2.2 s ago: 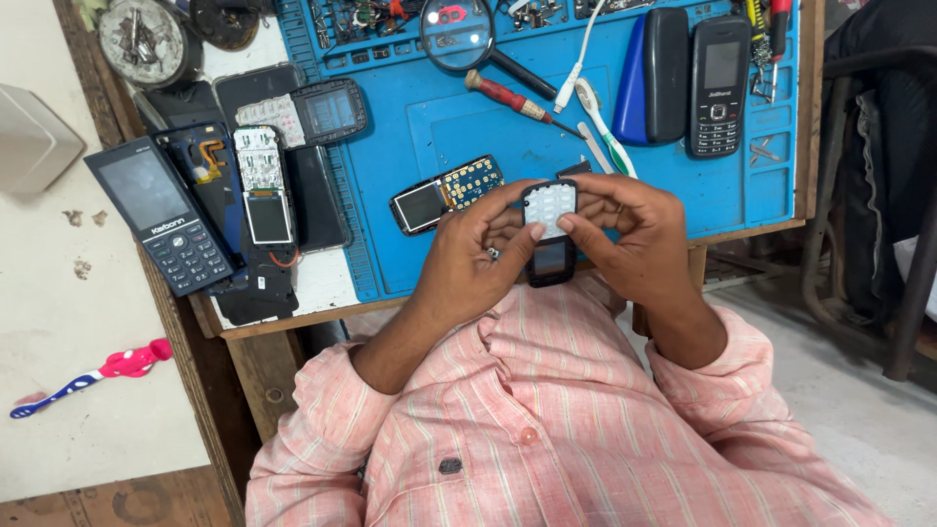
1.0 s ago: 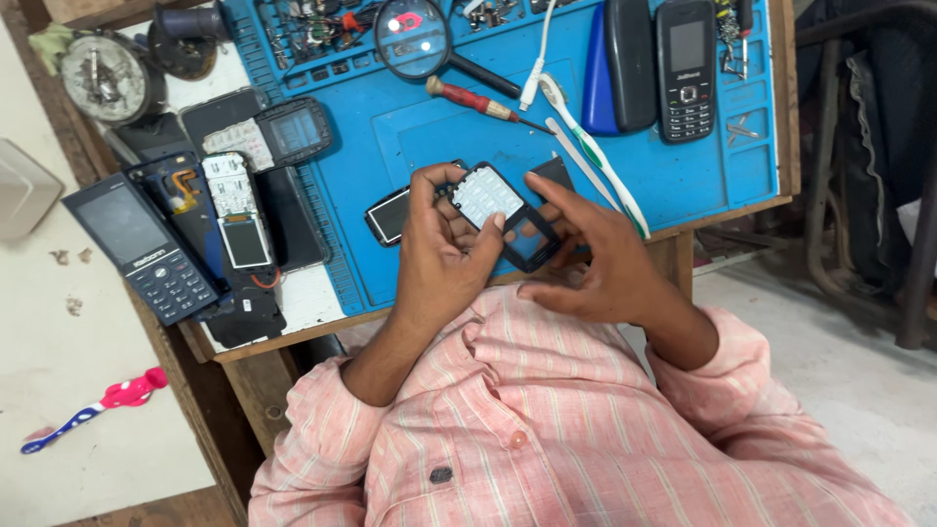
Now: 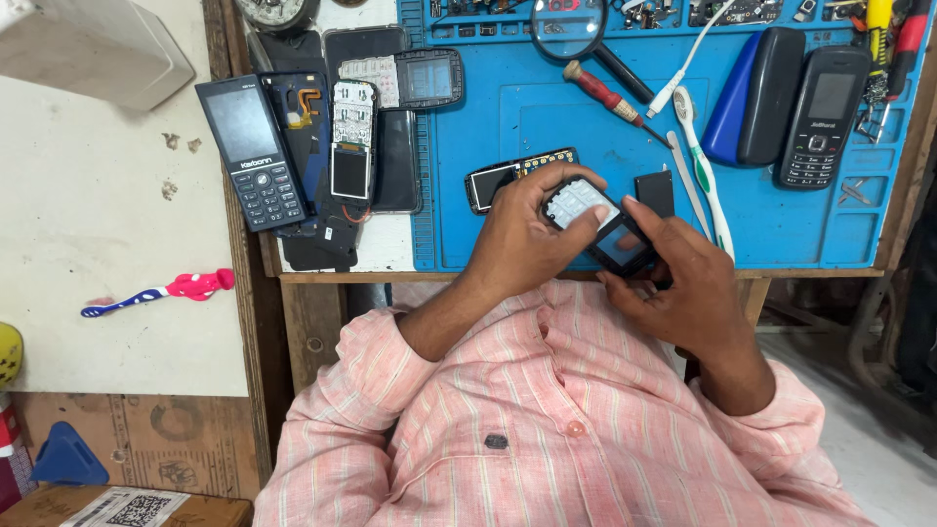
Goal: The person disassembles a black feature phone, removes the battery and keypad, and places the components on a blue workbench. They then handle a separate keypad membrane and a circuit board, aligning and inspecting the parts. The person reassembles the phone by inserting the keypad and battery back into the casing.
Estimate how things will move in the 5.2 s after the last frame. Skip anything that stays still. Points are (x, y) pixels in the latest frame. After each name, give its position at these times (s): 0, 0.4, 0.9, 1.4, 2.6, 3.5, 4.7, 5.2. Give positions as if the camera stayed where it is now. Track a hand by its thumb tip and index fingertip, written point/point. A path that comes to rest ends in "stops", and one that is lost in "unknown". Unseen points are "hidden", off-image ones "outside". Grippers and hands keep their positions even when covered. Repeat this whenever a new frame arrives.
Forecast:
black phone front casing with keypad: (599, 225) (599, 224) (601, 228) (600, 232) (606, 207) (638, 204) (624, 232) (621, 225)
left hand: (599, 208)/(600, 187) (588, 196)/(600, 181) (573, 193)/(595, 185) (569, 193)/(594, 185) (578, 197)/(577, 146) (558, 224)/(605, 155) (598, 276)/(622, 183) (600, 274)/(617, 178)
right hand: (605, 280)/(625, 198) (603, 279)/(625, 194) (602, 280)/(623, 196) (596, 281)/(618, 202) (569, 279)/(640, 196) (697, 198)/(699, 168) (636, 239)/(629, 213) (630, 245)/(632, 200)

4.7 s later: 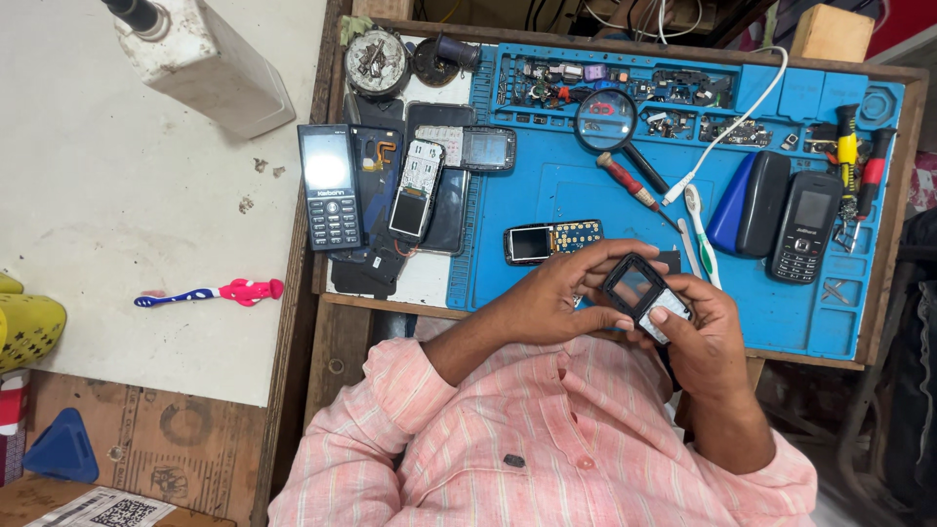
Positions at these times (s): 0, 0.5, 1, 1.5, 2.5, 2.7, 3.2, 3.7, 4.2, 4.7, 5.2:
black phone front casing with keypad: (647, 297) (645, 292) (639, 286) (621, 278) (612, 275) (604, 265) (605, 282) (620, 292) (679, 265) stops
left hand: (626, 327)/(652, 251) (627, 326)/(647, 248) (627, 313)/(639, 227) (617, 294)/(625, 210) (610, 286)/(613, 206) (605, 280)/(605, 201) (615, 310)/(591, 250) (620, 314)/(620, 247) (576, 259)/(582, 183) (549, 278)/(558, 220) (534, 290)/(550, 237)
right hand: (655, 309)/(649, 287) (649, 314)/(652, 277) (664, 307)/(681, 263) (616, 325)/(649, 275) (619, 326)/(649, 279) (631, 317)/(681, 281) (655, 305)/(686, 278) (646, 325)/(695, 255) (663, 304)/(716, 260) (661, 303)/(712, 272) (657, 314)/(701, 279)

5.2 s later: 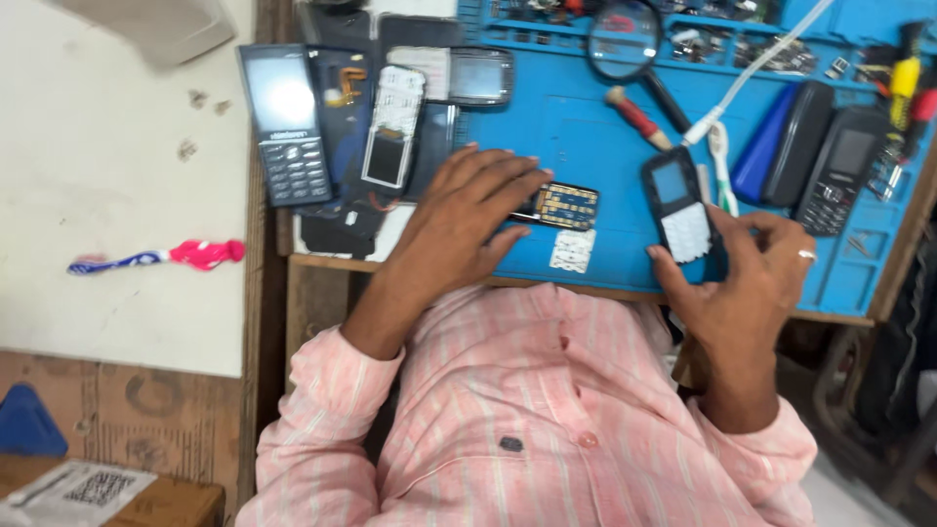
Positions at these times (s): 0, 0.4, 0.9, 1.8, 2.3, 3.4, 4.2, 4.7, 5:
opened phone with green circuit board: (394, 127) (395, 125) (455, 160) (556, 208) (552, 197) (556, 198) (544, 212) stops
white keypad dome membrane: (400, 98) (401, 99) (474, 145) (588, 226) (571, 232) (575, 233) (573, 233) (570, 227) (569, 222)
left hand: (525, 234)/(546, 173) (430, 145)/(356, 77) (461, 192)/(454, 120) (593, 280)/(536, 119) (559, 219)/(604, 180) (553, 224)/(601, 185) (580, 247)/(588, 190) (582, 255)/(585, 189) (590, 258)/(584, 188)
right hand: (659, 256)/(713, 218) (656, 256)/(707, 220) (632, 255)/(673, 213) (605, 258)/(606, 214) (602, 249)/(593, 233) (607, 244)/(606, 230) (609, 236)/(617, 223) (611, 233)/(621, 224) (610, 229)/(614, 217)

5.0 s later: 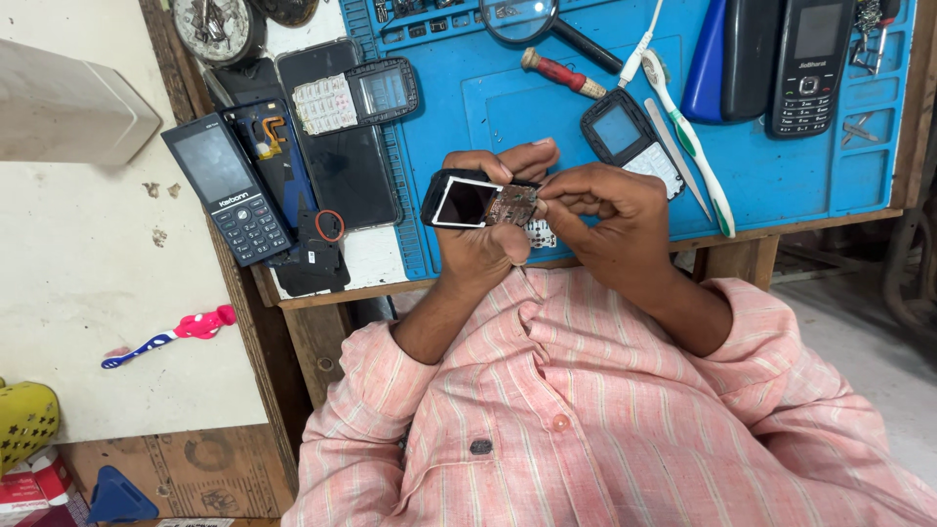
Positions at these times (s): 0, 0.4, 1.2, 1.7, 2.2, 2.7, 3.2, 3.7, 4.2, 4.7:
opened phone with green circuit board: (482, 201) (479, 199) (486, 187) (459, 185) (427, 178) (304, 175) (320, 161) stops
white keypad dome membrane: (512, 205) (509, 201) (511, 228) (512, 260) (541, 249) (712, 217) (753, 226) (745, 218) (596, 211) (564, 208)
left hand: (511, 250)/(501, 174) (507, 244)/(494, 169) (438, 228)/(500, 161) (405, 238)/(474, 157) (433, 186)/(448, 143) (348, 159)/(261, 110) (360, 172)/(293, 122) (366, 170)/(291, 117) (544, 217)/(591, 223) (553, 223)/(552, 196)
right hand: (546, 205)/(546, 192) (539, 215)/(542, 187) (524, 249)/(539, 246) (536, 275)/(544, 288) (572, 250)/(587, 254) (710, 202)/(679, 204) (726, 190)/(714, 207) (725, 197)/(702, 202) (646, 205)/(650, 207) (614, 218)/(614, 227)

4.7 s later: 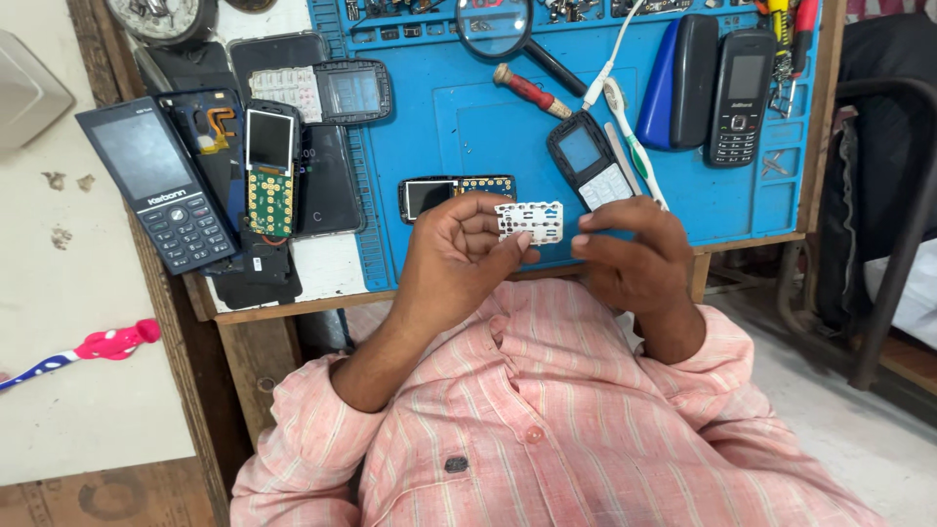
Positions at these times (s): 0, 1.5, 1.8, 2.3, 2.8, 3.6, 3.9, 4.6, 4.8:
black phone front casing with keypad: (590, 165) (605, 162) (614, 146) (630, 130) (626, 122) (617, 117) (611, 125) (604, 127) (604, 127)
white keypad dome membrane: (530, 222) (457, 237) (400, 210) (388, 210) (484, 252) (503, 216) (541, 195) (554, 201) (553, 197)
thin metal blade: hidden hidden hidden hidden (615, 187) (594, 195) (594, 191) (611, 197) (608, 192)
red-handled screwdriver: (531, 91) (531, 91) (536, 96) (530, 112) stops
left hand: (520, 237)/(518, 211) (462, 261)/(446, 206) (409, 232)/(390, 176) (398, 232)/(380, 179) (485, 272)/(485, 233) (508, 231)/(496, 184) (550, 214)/(543, 178) (564, 219)/(551, 174) (557, 237)/(549, 175)
right hand: (579, 232)/(582, 240) (601, 217)/(643, 170) (622, 186)/(655, 158) (635, 168)/(671, 129) (602, 207)/(619, 184) (591, 216)/(604, 192) (604, 201)/(609, 193) (613, 213)/(622, 207) (617, 209)/(618, 192)

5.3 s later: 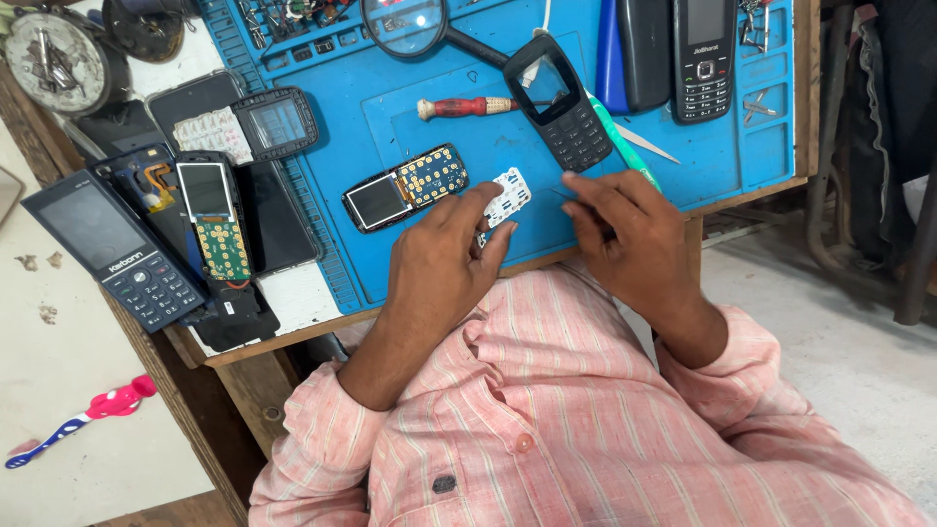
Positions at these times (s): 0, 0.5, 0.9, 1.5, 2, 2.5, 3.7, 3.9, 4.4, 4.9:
thin metal blade: (562, 195) (543, 202) stops
left hand: (510, 230)/(500, 190) (511, 232)/(516, 202) stops
right hand: (567, 207)/(567, 179) (550, 212)/(553, 199) (546, 214)/(548, 203) stops

